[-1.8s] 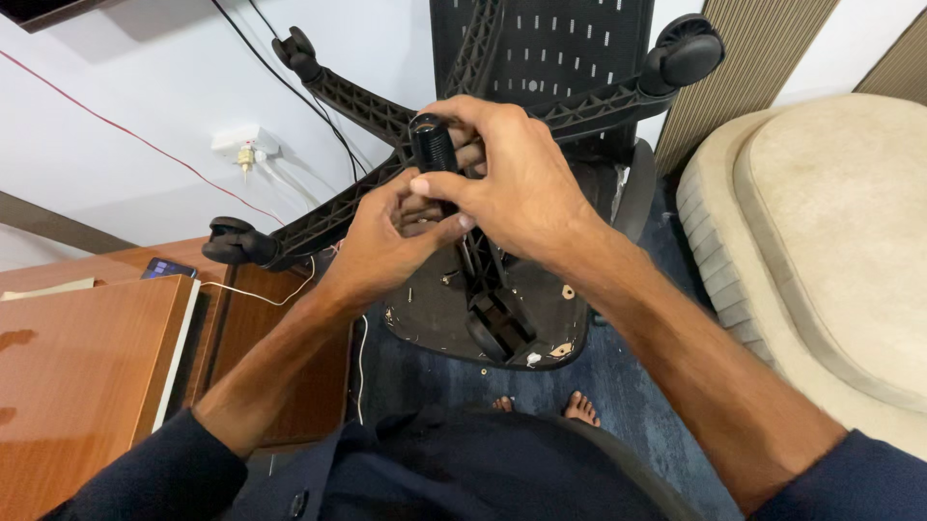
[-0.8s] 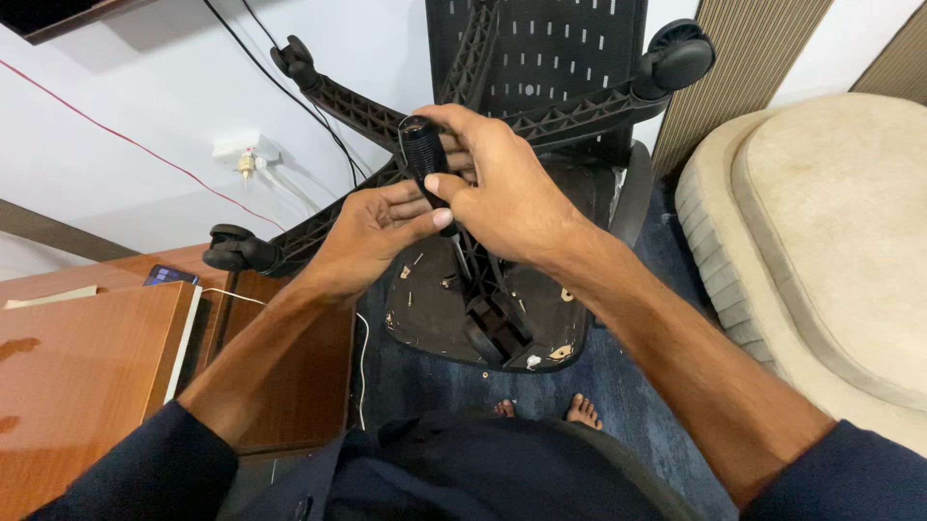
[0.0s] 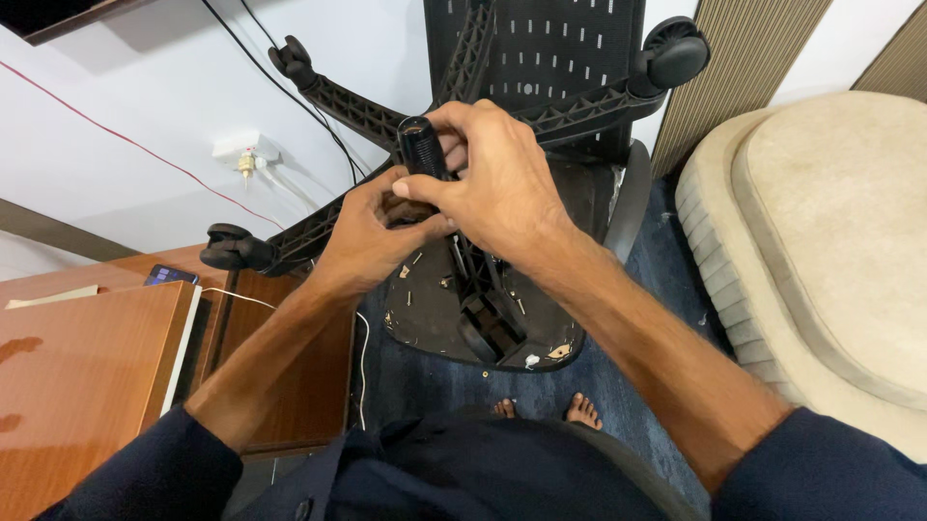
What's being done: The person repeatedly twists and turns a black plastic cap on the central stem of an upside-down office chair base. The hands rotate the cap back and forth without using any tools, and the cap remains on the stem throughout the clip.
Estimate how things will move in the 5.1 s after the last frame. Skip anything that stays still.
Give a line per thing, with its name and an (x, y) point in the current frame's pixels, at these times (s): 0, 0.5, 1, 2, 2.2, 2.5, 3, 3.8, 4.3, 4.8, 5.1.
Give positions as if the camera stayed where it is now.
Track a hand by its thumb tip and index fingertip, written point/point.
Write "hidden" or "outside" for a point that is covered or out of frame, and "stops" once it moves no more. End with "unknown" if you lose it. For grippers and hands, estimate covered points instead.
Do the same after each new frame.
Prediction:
black-handled screwdriver: (426, 162) (426, 165) (427, 165) (426, 158) (405, 165) (403, 161) (405, 165) (407, 157) (414, 148) (385, 154) (388, 183)
black five-legged chair base with casters: (445, 149) (445, 149) (445, 149) (445, 149) (445, 149) (445, 149) (445, 149) (445, 149) (443, 145) (442, 137) (441, 128)
left hand: (450, 223)/(442, 195) (453, 229)/(452, 177) (444, 217)/(455, 190) (434, 213)/(443, 190) (427, 222)/(430, 203) (418, 213)/(421, 204) (434, 222)/(426, 192) (434, 217)/(438, 200) (459, 299)/(458, 265) (430, 296)/(430, 270) (425, 264)/(423, 223)
right hand: (404, 186)/(431, 132) (403, 182)/(408, 123) (414, 184)/(411, 123) (408, 177)/(415, 115) (388, 187)/(406, 120) (385, 177)/(414, 127) (381, 195)/(414, 140) (390, 171)/(406, 117) (399, 165)/(406, 104) (368, 170)/(377, 97) (365, 217)/(385, 151)

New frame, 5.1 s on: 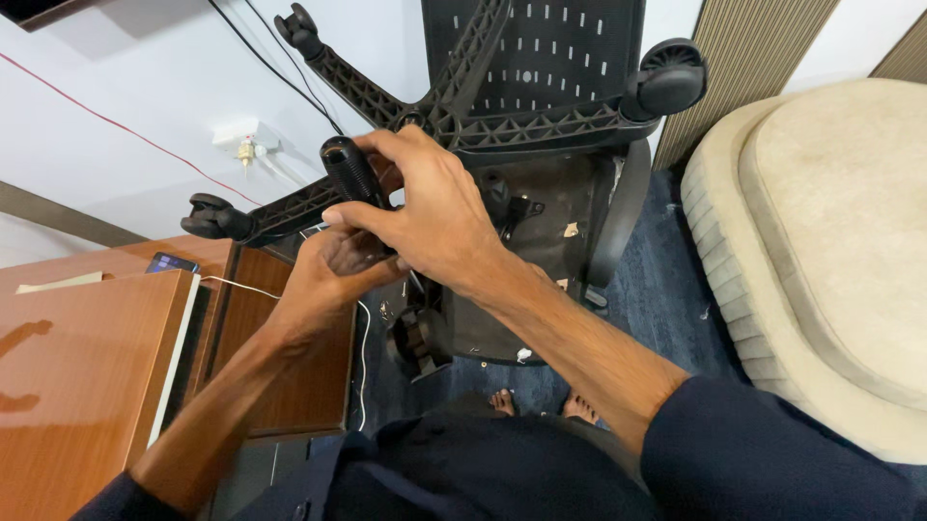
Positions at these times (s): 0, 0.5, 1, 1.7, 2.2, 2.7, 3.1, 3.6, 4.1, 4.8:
left hand: (399, 266)/(401, 224) (394, 239)/(396, 216) (382, 234)/(388, 201) (378, 230)/(378, 208) (390, 237)/(391, 215) (372, 237)/(384, 232) (376, 238)/(370, 226) (373, 229)/(370, 204) (373, 232)/(377, 211) (386, 242)/(384, 212)
right hand: (332, 221)/(356, 154) (331, 206)/(341, 145) (348, 194)/(357, 132) (329, 203)/(356, 141) (337, 195)/(352, 140) (349, 199)/(342, 143) (329, 212)/(352, 145) (332, 216)/(352, 151) (337, 187)/(343, 126) (329, 214)/(346, 151)

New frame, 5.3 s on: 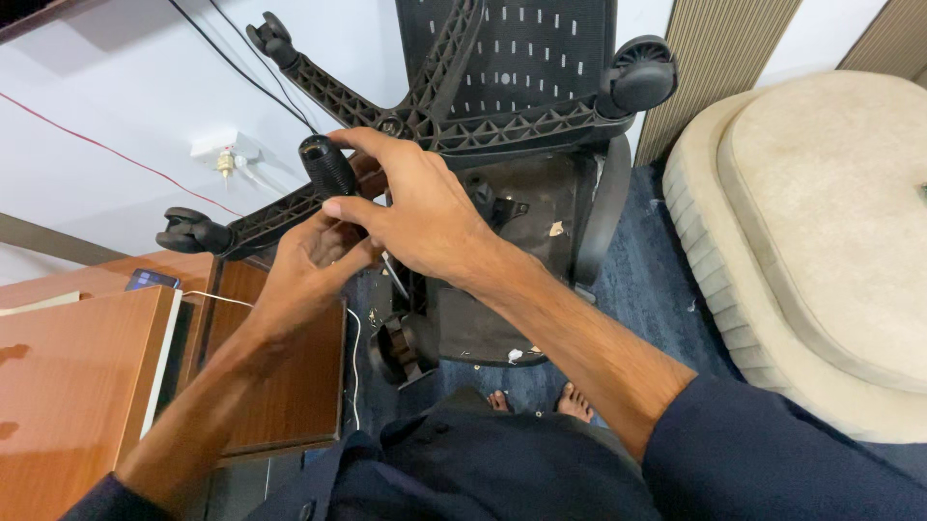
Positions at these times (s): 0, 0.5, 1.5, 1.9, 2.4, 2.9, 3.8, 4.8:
left hand: (375, 242)/(375, 200) (363, 231)/(377, 212) (504, 293)/(522, 248) (555, 386)/(540, 302) (519, 357)/(512, 279) (513, 344)/(525, 261) (508, 337)/(510, 286) (499, 341)/(513, 268)
right hand: (333, 209)/(333, 141) (323, 201)/(315, 136) (306, 214)/(322, 134) (302, 217)/(311, 159) (308, 219)/(310, 136) (304, 218)/(304, 120) (310, 203)/(312, 146) (291, 212)/(291, 153)

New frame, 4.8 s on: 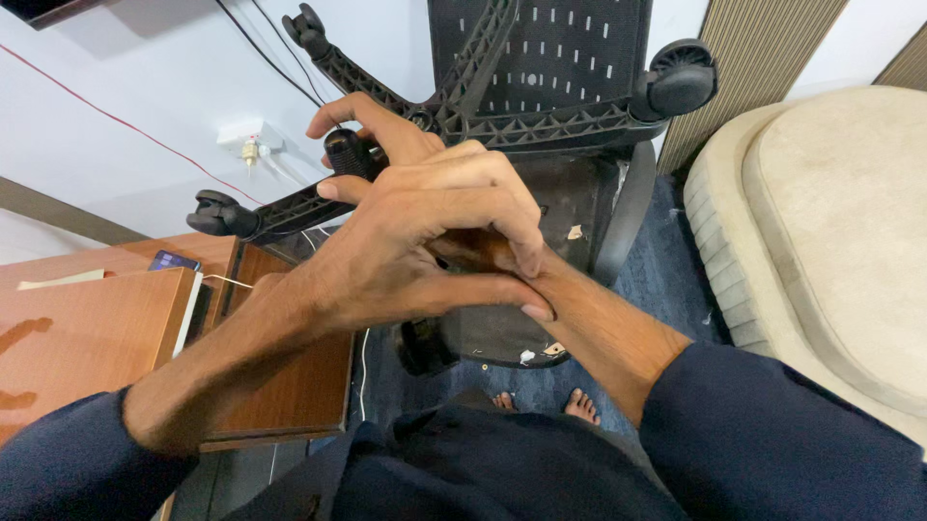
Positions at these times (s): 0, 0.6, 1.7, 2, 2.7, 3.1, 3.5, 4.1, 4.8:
left hand: (520, 331)/(539, 258) (502, 288)/(494, 249) (358, 230)/(321, 166) (363, 208)/(347, 176) (368, 220)/(374, 190) (381, 221)/(382, 196) (386, 219)/(379, 190) (385, 225)/(377, 197) (378, 219)/(374, 191)
right hand: (319, 195)/(322, 138) (342, 185)/(333, 144) (319, 179)/(306, 122) (306, 182)/(306, 133) (342, 165)/(308, 99) (338, 177)/(339, 116) (340, 193)/(333, 120) (334, 201)/(339, 131) (338, 177)/(341, 121)

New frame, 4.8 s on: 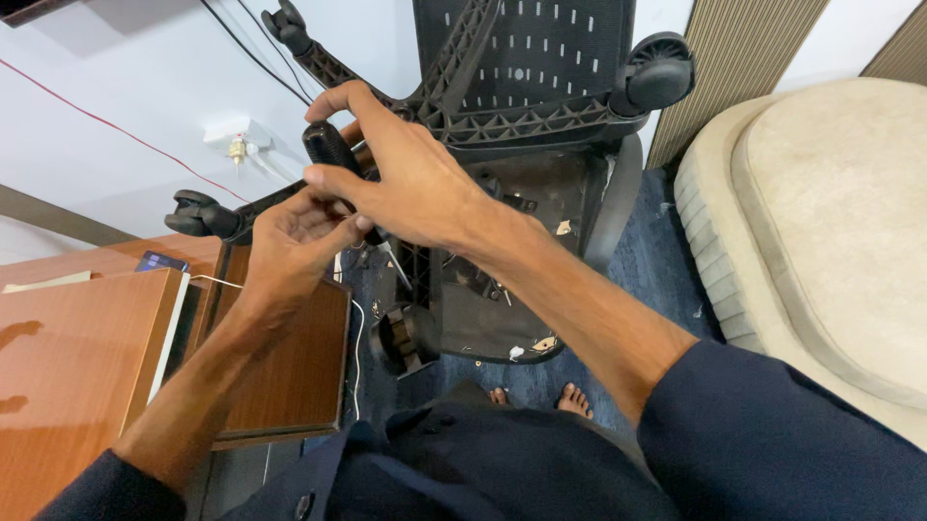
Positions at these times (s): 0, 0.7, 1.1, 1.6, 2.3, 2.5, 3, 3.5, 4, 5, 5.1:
black-handled screwdriver: (336, 156) (336, 163) (334, 176) (347, 180) (337, 169) (334, 159) (330, 160) (337, 155) (331, 169) stops
left hand: (363, 220)/(360, 192) (357, 222)/(373, 205) (360, 228)/(355, 197) (376, 232)/(368, 210) (373, 227)/(373, 205) (364, 227)/(374, 199) (361, 224)/(371, 200) (367, 219)/(368, 192) stops
right hand: (319, 179)/(321, 122) (321, 184)/(287, 110) (304, 209)/(304, 139) (308, 218)/(301, 138) (305, 196)/(297, 124) (336, 184)/(297, 104) (337, 182)/(305, 106) (309, 172)/(290, 94) (316, 211)/(308, 138) (311, 192)/(291, 122) (310, 202)/(311, 128)

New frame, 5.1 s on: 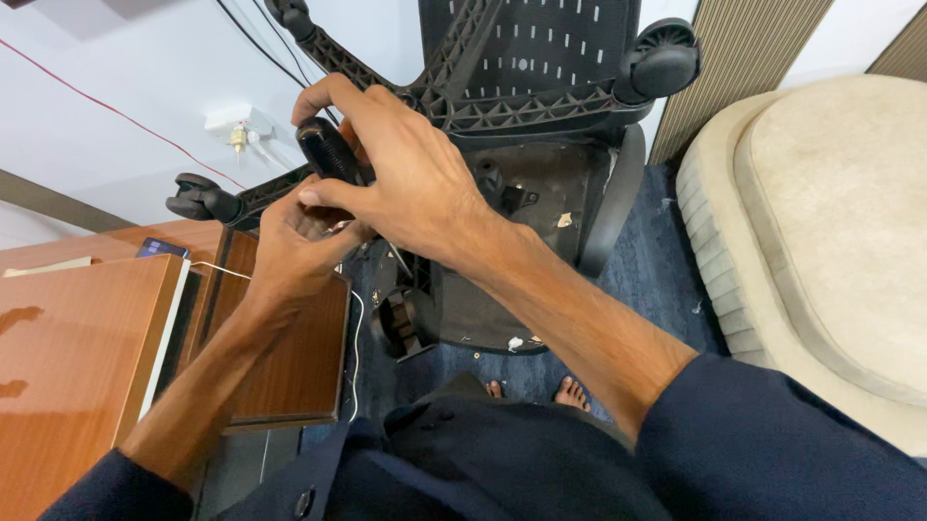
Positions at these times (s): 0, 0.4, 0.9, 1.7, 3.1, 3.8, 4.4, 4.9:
black-handled screwdriver: (335, 162) (331, 148) (324, 151) (322, 155) (342, 148) (335, 142) stops
right hand: (308, 194)/(310, 118) (322, 163)/(281, 92) (318, 167)/(277, 84) (319, 175)/(283, 104) (324, 178)/(328, 101) (321, 152)/(284, 70) (337, 160)/(306, 87) (326, 158)/(327, 94)

